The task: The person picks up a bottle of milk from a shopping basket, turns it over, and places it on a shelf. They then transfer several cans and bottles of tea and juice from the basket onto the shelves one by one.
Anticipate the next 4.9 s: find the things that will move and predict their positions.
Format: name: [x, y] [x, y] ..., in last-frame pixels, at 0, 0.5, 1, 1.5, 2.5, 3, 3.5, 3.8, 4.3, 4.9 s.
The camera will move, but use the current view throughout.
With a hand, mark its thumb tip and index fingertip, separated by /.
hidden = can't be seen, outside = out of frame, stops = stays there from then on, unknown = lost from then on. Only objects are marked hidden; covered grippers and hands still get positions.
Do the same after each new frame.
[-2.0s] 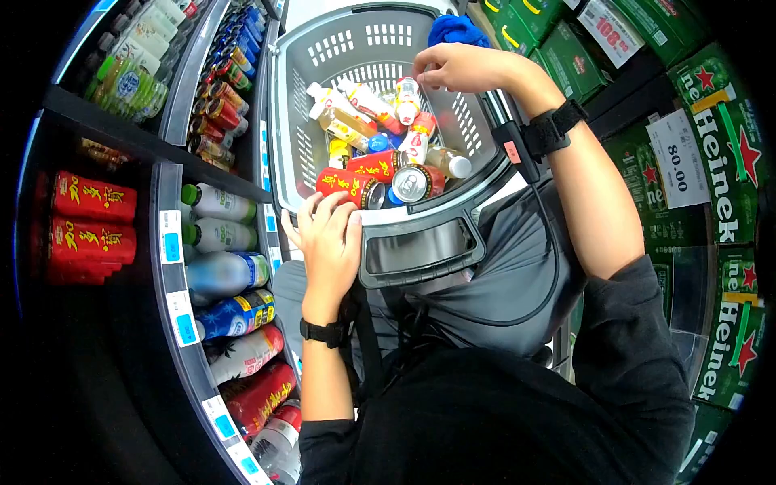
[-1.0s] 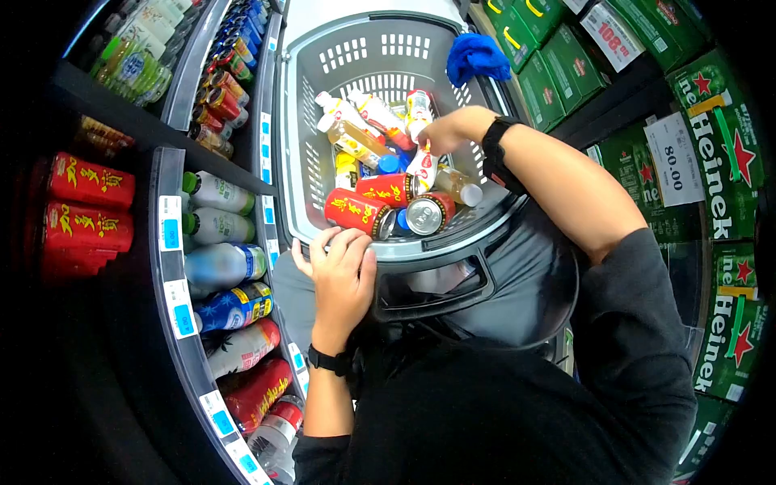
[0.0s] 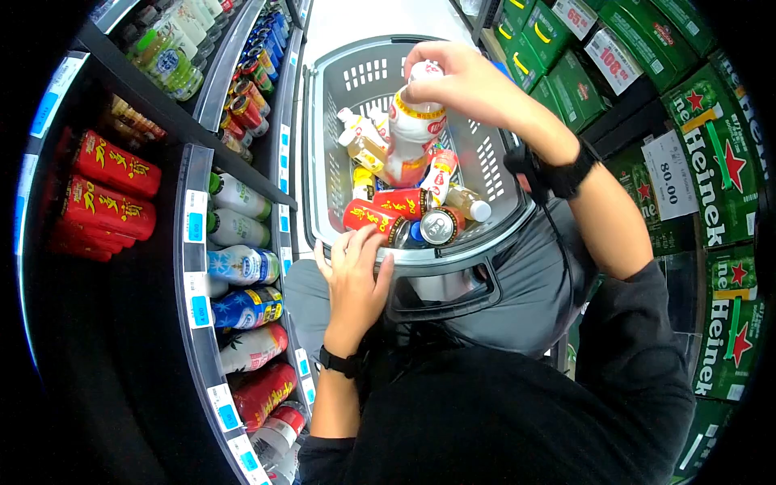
white and red peanut milk bottle: [413, 131] [414, 184] [456, 187] [452, 195] [426, 203] [414, 201] [408, 217] [414, 224] [396, 200] [358, 168]
blue cloth: [501, 70] [501, 70] [501, 70] [501, 70] [501, 70] [501, 70] [501, 70] [483, 81] [409, 76] [332, 172]
left hand: [388, 254]/[381, 240] [368, 253]/[307, 227] [351, 253]/[373, 239] [337, 257]/[379, 247] [334, 266]/[374, 254] [330, 266]/[370, 252] [383, 278]/[392, 255] [391, 277]/[395, 256] [384, 244]/[381, 225] [368, 236]/[353, 218]
right hand: [410, 86]/[415, 80] [401, 97]/[408, 119] [394, 95]/[413, 120] [383, 105]/[405, 127] [365, 165]/[365, 132] [361, 141]/[361, 131] [415, 82]/[404, 76] [476, 79]/[486, 66] [401, 104]/[399, 57] [367, 237]/[347, 218]

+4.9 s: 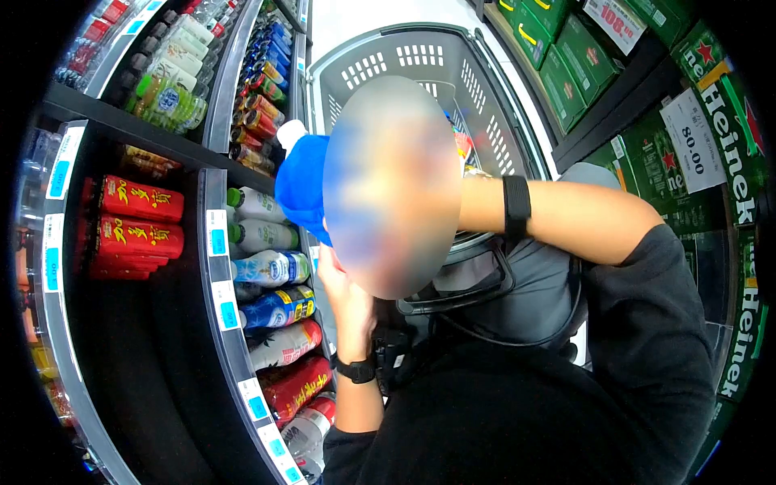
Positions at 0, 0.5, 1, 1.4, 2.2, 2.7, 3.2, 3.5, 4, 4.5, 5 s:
white and red peanut milk bottle: [323, 184] [340, 229] [266, 291] [273, 295] [344, 182] [434, 140] [441, 160] [421, 165] stops
blue cloth: [310, 188] [478, 36] [474, 51] [477, 53] [489, 60] stops
red herbal tea can: [403, 222] [403, 222] [403, 222] [403, 222] [403, 222] [400, 216] [401, 214] [397, 201] [346, 175] [205, 240] [146, 290]
left hand: [366, 237]/[352, 221] [377, 268]/[384, 237] [362, 274]/[357, 244] [370, 277]/[358, 247] [403, 205]/[374, 179] [413, 224]/[384, 190] [417, 228]/[386, 193] [410, 213]/[373, 171] [385, 187]/[326, 161] [272, 224]/[215, 198] [148, 269]/[133, 275]
right hand: [356, 241]/[332, 227] [484, 17]/[482, 6] [469, 47]/[479, 38] [474, 48]/[484, 34] [345, 135]/[358, 121] [414, 132]/[415, 100] [426, 170]/[414, 147] [398, 158]/[394, 134] [361, 198]/[358, 154] [335, 188]/[289, 128] [438, 203]/[417, 174]

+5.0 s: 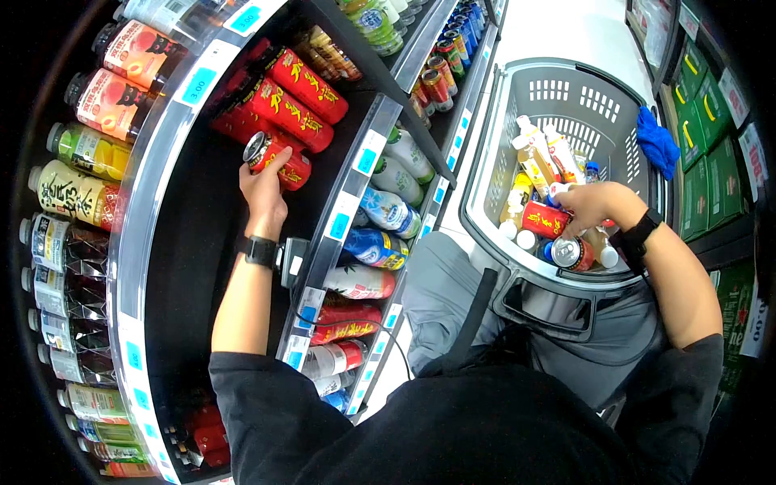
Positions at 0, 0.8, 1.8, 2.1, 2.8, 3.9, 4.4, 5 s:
red herbal tea can: [572, 252] [567, 255] [510, 214] [346, 152] [289, 161] stops
red herbal tea can: [547, 221] [547, 221] [547, 221] [547, 221] [547, 221] [546, 220] [542, 218] [543, 158]
left hand: [288, 146]/[264, 144] [284, 140]/[261, 145] [546, 239]/[527, 174] [338, 132]/[336, 116] [290, 152]/[260, 145] [333, 164]/[318, 129] [476, 266]/[472, 239] [502, 235]/[489, 193]
right hand: [569, 239]/[562, 205] [587, 266]/[552, 254] [534, 216]/[523, 127] [549, 155]/[537, 115] [546, 169]/[531, 149] [568, 241]/[568, 225] [550, 236]/[554, 196] [548, 171]/[552, 127]

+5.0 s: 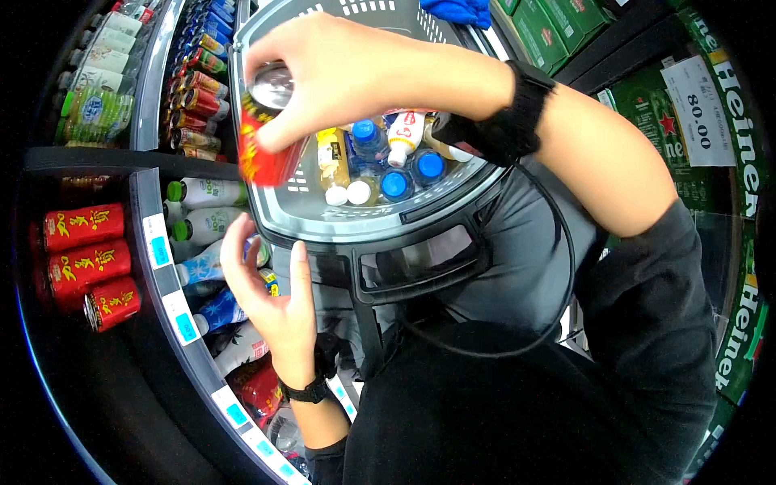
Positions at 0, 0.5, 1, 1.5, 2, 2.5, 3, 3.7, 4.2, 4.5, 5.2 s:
red herbal tea can: [272, 127] [248, 225] [242, 259] [231, 345] [75, 344] [74, 321] stops
left hand: [295, 244]/[246, 215] [282, 249]/[239, 210] [295, 291]/[229, 218] [256, 356]/[221, 278] [69, 335]/[59, 331] [65, 311]/[59, 307] [65, 311]/[60, 310] [77, 303]/[66, 305] [81, 330]/[74, 329] [251, 313]/[221, 290] [333, 187]/[319, 175]
right hand: [283, 139]/[267, 79] [211, 202]/[213, 134] [231, 286]/[205, 209] [232, 306]/[218, 248] [216, 261]/[211, 243] [231, 257]/[221, 241] [239, 254]/[231, 241] [253, 243]/[249, 236] [230, 184]/[236, 175] [276, 43]/[286, 47] [359, 83]/[369, 81]

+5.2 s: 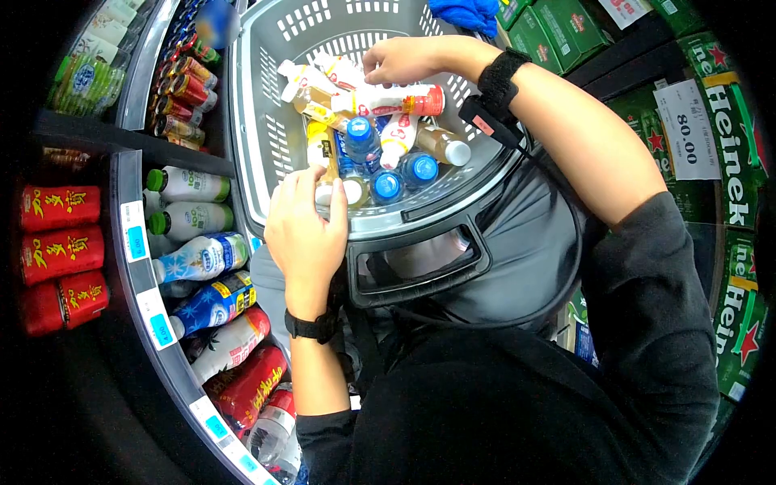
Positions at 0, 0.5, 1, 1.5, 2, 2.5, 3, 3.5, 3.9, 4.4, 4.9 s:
white and red peanut milk bottle: [398, 101] [398, 101] [398, 101] [396, 101] [378, 114] [336, 103] [194, 305] [123, 416] [113, 393] [82, 361] [80, 359]
left hand: [336, 181]/[321, 168] [346, 188]/[336, 194] [348, 200]/[339, 204] [347, 203]/[339, 211] [342, 201]/[336, 209] [324, 187]/[303, 177] [164, 295]/[184, 264] [96, 416]/[101, 390] [81, 385]/[90, 367] [74, 347]/[66, 350] [78, 370]/[80, 378]
right hand: [366, 79]/[374, 78] [391, 50]/[399, 52] [404, 83]/[406, 78] [403, 102]/[396, 85] [391, 131]/[381, 110] [341, 122]/[349, 95] [248, 134]/[256, 139] [256, 185]/[270, 174] [266, 210]/[274, 196] [275, 206]/[289, 189] [291, 201]/[302, 182]

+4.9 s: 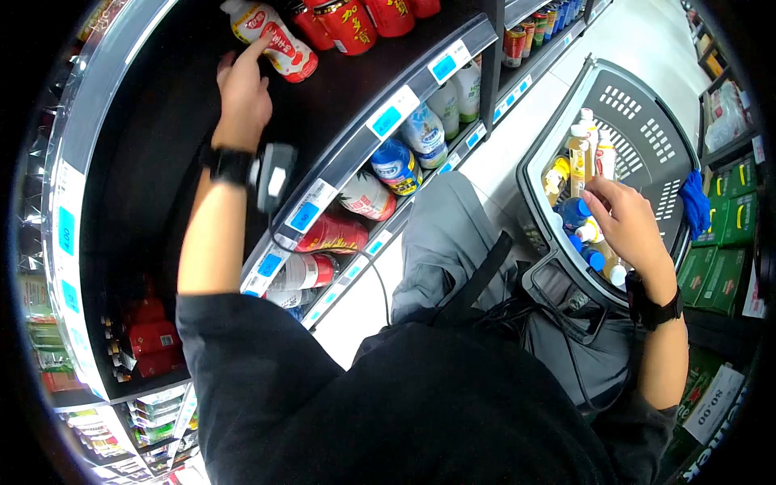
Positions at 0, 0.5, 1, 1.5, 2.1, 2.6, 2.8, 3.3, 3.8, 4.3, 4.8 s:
white and red peanut milk bottle: [589, 229] [589, 229] [589, 229] [592, 233] [610, 206] [642, 189] [479, 115] [280, 63] [281, 47] [282, 40] [342, 25]
left hand: [269, 37]/[241, 46] [488, 236]/[496, 208] [560, 261]/[565, 239] [556, 274]/[557, 260] [554, 274]/[558, 251] [594, 245]/[603, 157] [505, 158]/[496, 121] [281, 55]/[286, 49] [295, 54]/[283, 47] [292, 28]/[253, 16] [359, 71]/[342, 46]
right hand: [588, 195]/[593, 193] [607, 177]/[609, 177] [618, 253]/[616, 250] [606, 247]/[599, 227] [613, 231]/[602, 205] [631, 251]/[638, 144] [640, 157]/[636, 106] [643, 168]/[640, 162] [653, 183]/[651, 177] [648, 185]/[647, 180] [639, 173]/[635, 172]

